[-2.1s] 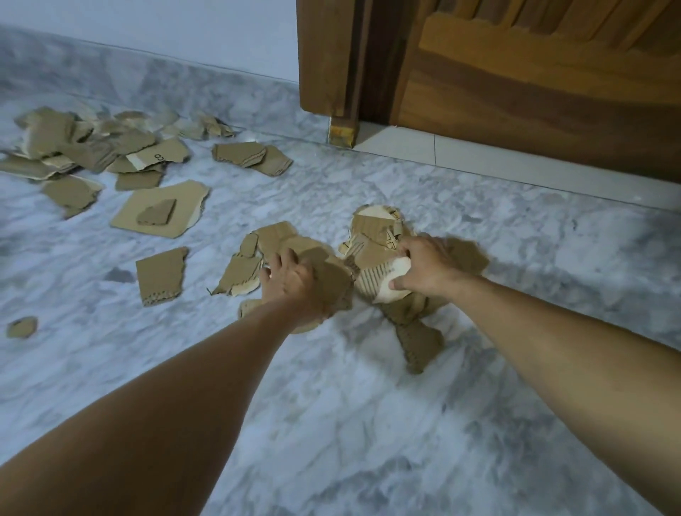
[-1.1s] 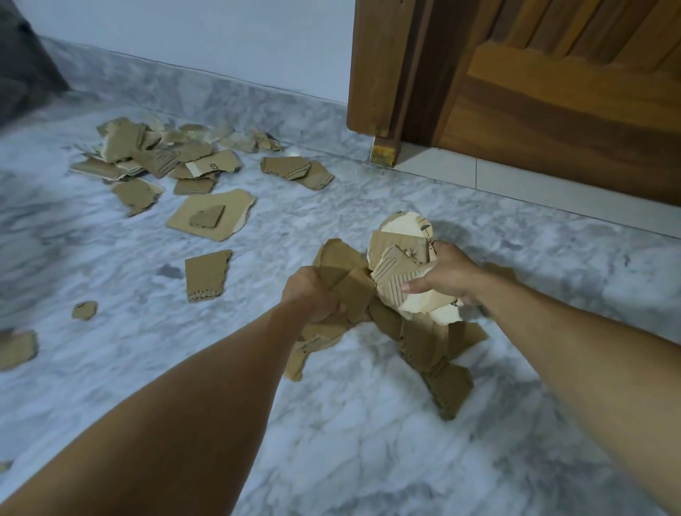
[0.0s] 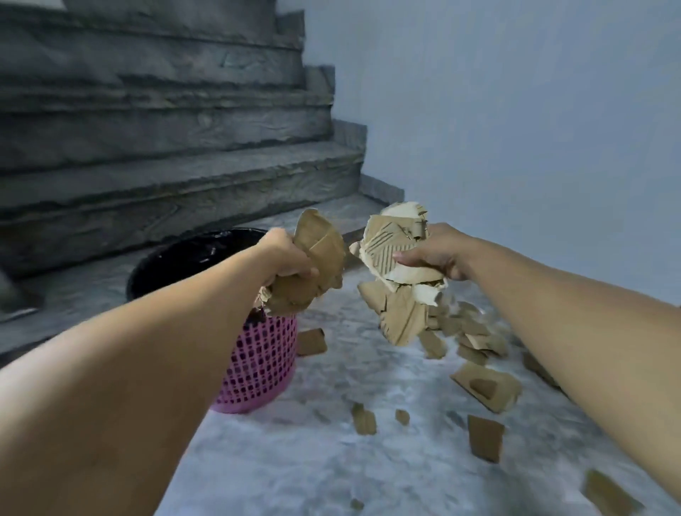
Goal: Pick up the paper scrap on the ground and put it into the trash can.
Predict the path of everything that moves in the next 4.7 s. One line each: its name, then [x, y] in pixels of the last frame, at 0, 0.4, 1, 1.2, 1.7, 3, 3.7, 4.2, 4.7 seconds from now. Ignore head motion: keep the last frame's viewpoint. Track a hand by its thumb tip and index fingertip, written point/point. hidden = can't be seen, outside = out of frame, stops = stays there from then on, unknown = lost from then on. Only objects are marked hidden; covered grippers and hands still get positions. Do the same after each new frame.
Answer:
bunch of brown cardboard scraps: [306, 264] [207, 251] [193, 306] hidden hidden hidden hidden hidden hidden
bunch of brown and white corrugated scraps: [399, 268] [289, 225] [243, 292] [243, 292] [243, 292] hidden hidden hidden hidden
small bunch of brown cardboard scraps: outside outside outside outside outside outside [610, 497] [618, 508] [543, 452]
stack of tan corrugated scraps: outside outside outside outside outside outside outside outside [653, 501]
left hand: [322, 275]/[303, 260] [224, 258]/[203, 247] [227, 278]/[195, 269] [273, 271]/[256, 269] [467, 354]/[453, 341] outside [601, 512]/[603, 495] outside/[608, 482] [543, 460]/[526, 436]
right hand: [390, 263]/[396, 250] [282, 224]/[290, 217] [259, 252]/[273, 250] [304, 249]/[315, 250] [533, 348]/[537, 352] outside outside outside [643, 498]/[657, 481]

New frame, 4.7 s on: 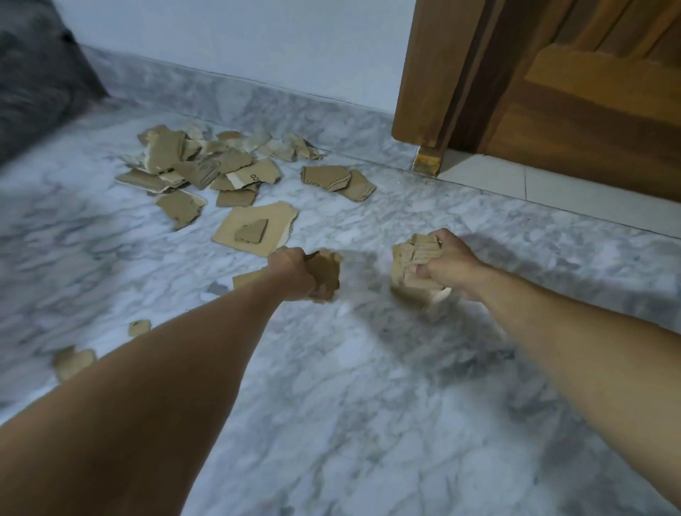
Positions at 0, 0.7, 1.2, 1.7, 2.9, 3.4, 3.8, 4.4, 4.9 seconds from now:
small bunch of brown cardboard scraps: [321, 275] [225, 275] [136, 293] [119, 321] hidden hidden hidden hidden hidden
stack of tan corrugated scraps: [418, 268] [271, 233] [250, 234] [240, 246] outside outside outside stops
tiny cardboard scrap: [66, 489] [66, 489] [66, 489] [66, 489] [66, 489] [66, 489] [66, 489] [66, 489] [77, 475]
left hand: [318, 285]/[303, 266] [237, 287]/[218, 270] [161, 301]/[122, 289] [150, 322]/[110, 311] outside unknown
right hand: [410, 270]/[422, 245] [265, 236]/[281, 210] [241, 245]/[264, 207] [233, 257]/[249, 204] outside outside outside outside/[7, 268] [95, 277]/[108, 268]

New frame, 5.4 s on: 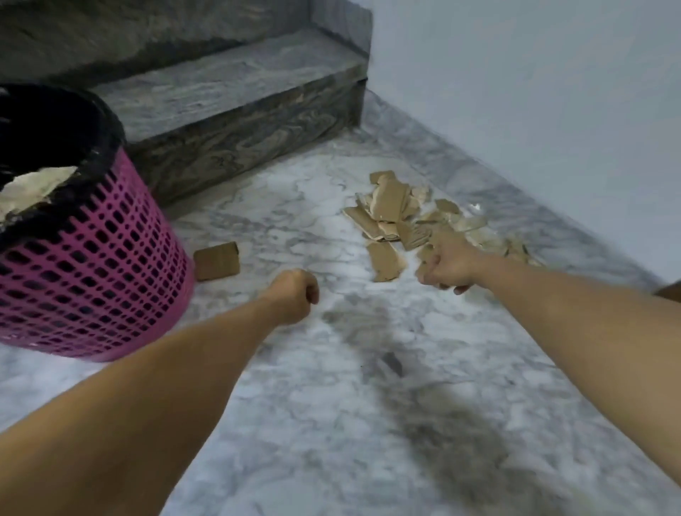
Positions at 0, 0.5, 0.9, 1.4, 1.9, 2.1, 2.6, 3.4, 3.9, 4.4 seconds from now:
large bunch of torn cardboard scraps: [386, 209] [386, 209] [386, 209] [393, 205] [394, 208] [399, 207] [370, 180] [35, 38] outside hidden
bunch of cardboard scraps with printed letters: [461, 255] [461, 255] [461, 255] [454, 252] [444, 261] [444, 258] [431, 204] outside [0, 190] hidden
left hand: [299, 299]/[314, 300] [388, 250]/[396, 255] [411, 264]/[375, 237] [398, 213]/[378, 207] [403, 204]/[361, 194] [405, 211]/[377, 204] [363, 180]/[343, 167] [3, 48]/[0, 46] outside [161, 60]/[151, 69]
right hand: [420, 280]/[431, 278] [523, 278]/[550, 281] [504, 282]/[533, 287] [446, 243]/[457, 237] [434, 249]/[449, 242] [431, 249]/[445, 240] [417, 194]/[424, 175] outside outside/[26, 80] [233, 61]/[246, 67]

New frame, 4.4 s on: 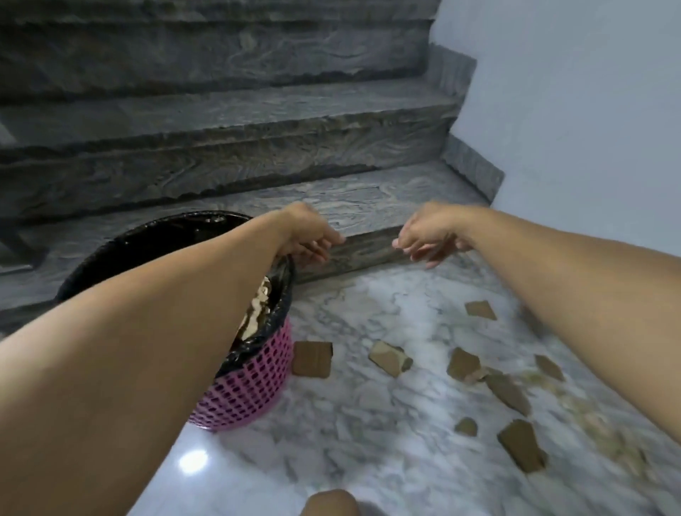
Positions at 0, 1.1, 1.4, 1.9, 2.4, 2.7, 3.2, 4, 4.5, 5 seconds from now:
rectangular brown cardboard piece with small scraps: [312, 359] [326, 360] [389, 359] [476, 393] [497, 395] [519, 422] [520, 429] [473, 446] [475, 445] [478, 424]
bunch of cardboard scraps with packing tape: [389, 357] [390, 358] [455, 353] [522, 430] [567, 452] outside outside [607, 452] [600, 449] [585, 450]
left hand: [345, 244]/[332, 241] [327, 371]/[323, 344] [395, 361]/[387, 335] [480, 394]/[480, 369] [498, 400]/[503, 377] [526, 426]/[532, 396] [522, 422]/[522, 400] [485, 444]/[489, 420] [480, 445]/[488, 420] [484, 424]/[490, 402]
right hand: [394, 246]/[400, 246] [404, 368]/[401, 349] [458, 359]/[463, 345] [527, 437]/[534, 433] [566, 461]/[577, 448] outside outside [598, 459]/[627, 448] [595, 457]/[612, 429] [580, 444]/[576, 432]

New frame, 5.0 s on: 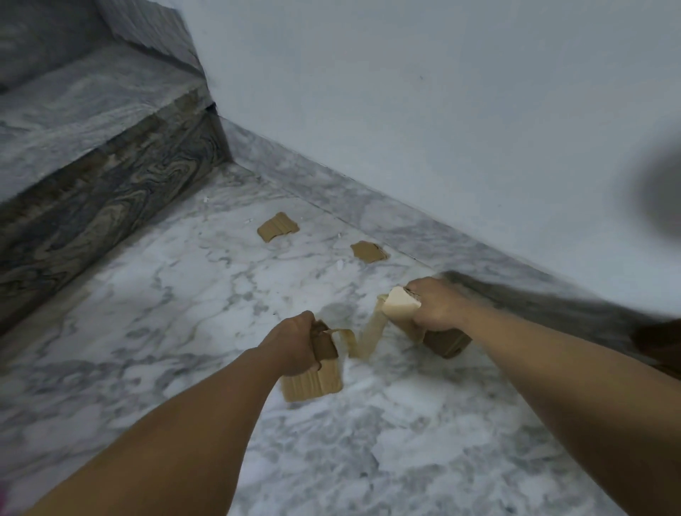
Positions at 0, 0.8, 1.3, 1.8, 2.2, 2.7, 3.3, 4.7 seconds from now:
rectangular brown cardboard piece with small scraps: [313, 368] [284, 246] [297, 261] [267, 237] outside hidden hidden hidden
bunch of cardboard scraps with packing tape: [417, 319] [359, 256] [366, 262] [380, 203] [159, 214] hidden hidden hidden
left hand: [316, 366]/[314, 334] [284, 240]/[278, 215] [299, 254]/[293, 236] [274, 234]/[269, 216] outside unknown
right hand: [412, 316]/[407, 303] [351, 255]/[360, 232] [353, 258]/[357, 244] [365, 212]/[364, 182] [107, 254]/[134, 172] unknown

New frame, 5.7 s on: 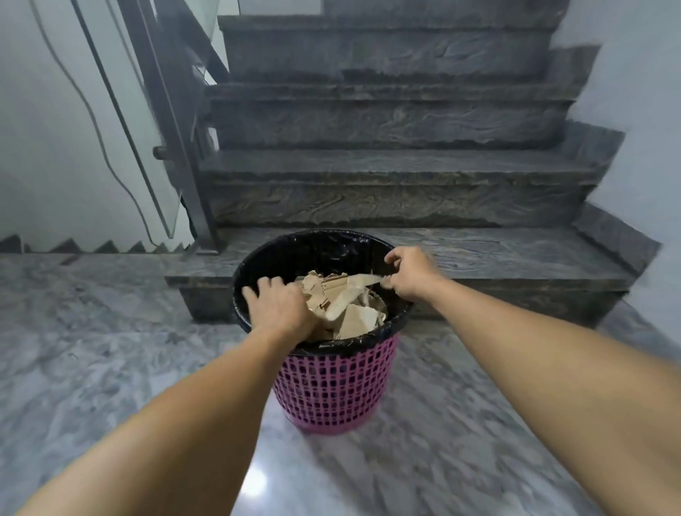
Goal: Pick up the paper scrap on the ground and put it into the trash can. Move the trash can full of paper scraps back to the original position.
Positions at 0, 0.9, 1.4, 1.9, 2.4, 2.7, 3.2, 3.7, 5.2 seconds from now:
pink trash can with black liner: [330, 338] [330, 338] [330, 338] [330, 343] [373, 291] [417, 264] hidden hidden hidden
left hand: [314, 312]/[290, 294] [312, 346]/[309, 301] [305, 350]/[290, 285] [245, 287]/[238, 295] [258, 145]/[253, 204] [287, 54]/[271, 102] outside unknown
right hand: [390, 278]/[384, 262] [351, 358]/[332, 296] [379, 308]/[347, 279] [410, 284]/[415, 281] [494, 171]/[506, 224] outside unknown

